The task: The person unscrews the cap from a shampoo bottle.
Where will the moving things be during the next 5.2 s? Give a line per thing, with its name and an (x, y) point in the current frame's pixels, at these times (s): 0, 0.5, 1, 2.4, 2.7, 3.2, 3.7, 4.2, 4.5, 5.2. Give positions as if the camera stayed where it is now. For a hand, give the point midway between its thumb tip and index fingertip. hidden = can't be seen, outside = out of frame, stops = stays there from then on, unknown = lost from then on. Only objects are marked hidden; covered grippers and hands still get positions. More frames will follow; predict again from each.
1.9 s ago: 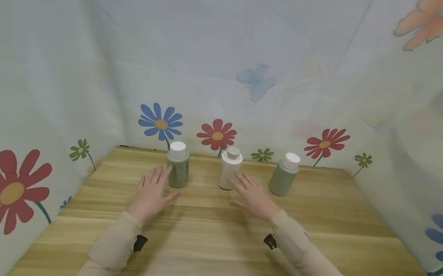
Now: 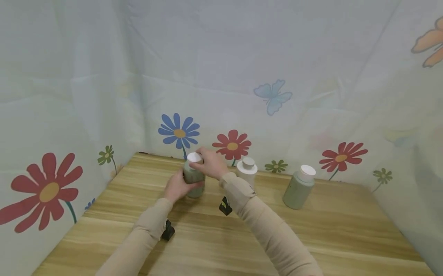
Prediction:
green shampoo bottle: (195, 179) (209, 185) (232, 207) (232, 212) stops
white bottle cap: (195, 159) (217, 165) (247, 188) (250, 199) (248, 203) stops
left hand: (192, 174) (207, 185) (229, 207) (230, 213) (229, 214) (228, 213) (227, 214) stops
right hand: (190, 159) (209, 166) (238, 188) (241, 200) (241, 201) (242, 200) (241, 201) (240, 200) (241, 202) (242, 198)

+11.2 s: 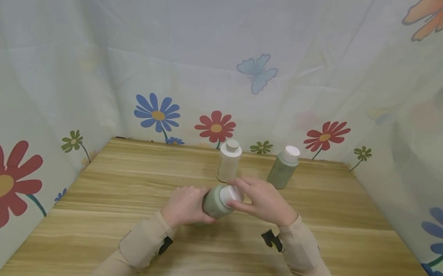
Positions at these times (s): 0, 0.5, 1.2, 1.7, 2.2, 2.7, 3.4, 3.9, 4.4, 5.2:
green shampoo bottle: (215, 203) (215, 205) (215, 206) (215, 207) (216, 207) (216, 208) (216, 205) (202, 201) (155, 197) (125, 205)
white bottle cap: (231, 195) (232, 199) (233, 199) (232, 202) (233, 200) (234, 201) (237, 199) (230, 190) (192, 202) (156, 221)
left hand: (211, 206) (211, 206) (211, 208) (212, 209) (212, 209) (212, 209) (211, 208) (201, 204) (156, 195) (124, 201)
right hand: (222, 192) (226, 199) (223, 196) (225, 202) (221, 197) (223, 201) (228, 198) (223, 188) (187, 198) (151, 219)

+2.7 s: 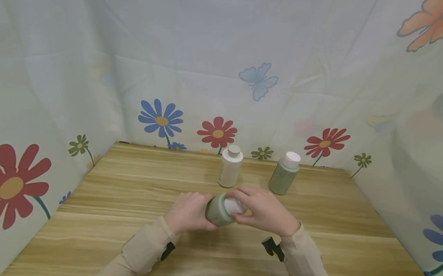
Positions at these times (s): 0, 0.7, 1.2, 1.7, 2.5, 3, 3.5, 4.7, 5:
green shampoo bottle: (217, 212) (217, 209) (204, 204) (157, 200) (128, 208) (120, 214) stops
white bottle cap: (235, 205) (239, 202) (232, 193) (194, 205) (158, 224) (152, 225) stops
left hand: (214, 213) (212, 212) (203, 207) (159, 198) (127, 204) (120, 209) (118, 200) (219, 168) (223, 165)
right hand: (225, 205) (229, 201) (225, 191) (189, 201) (153, 222) (148, 223) (147, 222) (238, 156) (231, 150)

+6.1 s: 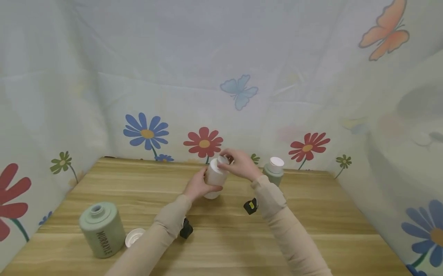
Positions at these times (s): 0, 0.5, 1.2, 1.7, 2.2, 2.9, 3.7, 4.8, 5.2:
white shampoo bottle: (215, 179) (213, 203) (206, 221) (205, 221) (204, 222) (203, 227) stops
grey bottle cap: (223, 161) (226, 183) (225, 205) (224, 205) (222, 206) (221, 210) stops
left hand: (213, 176) (212, 200) (205, 220) (204, 223) (204, 223) (204, 227) stops
right hand: (215, 161) (218, 183) (218, 204) (216, 206) (215, 206) (214, 211) stops

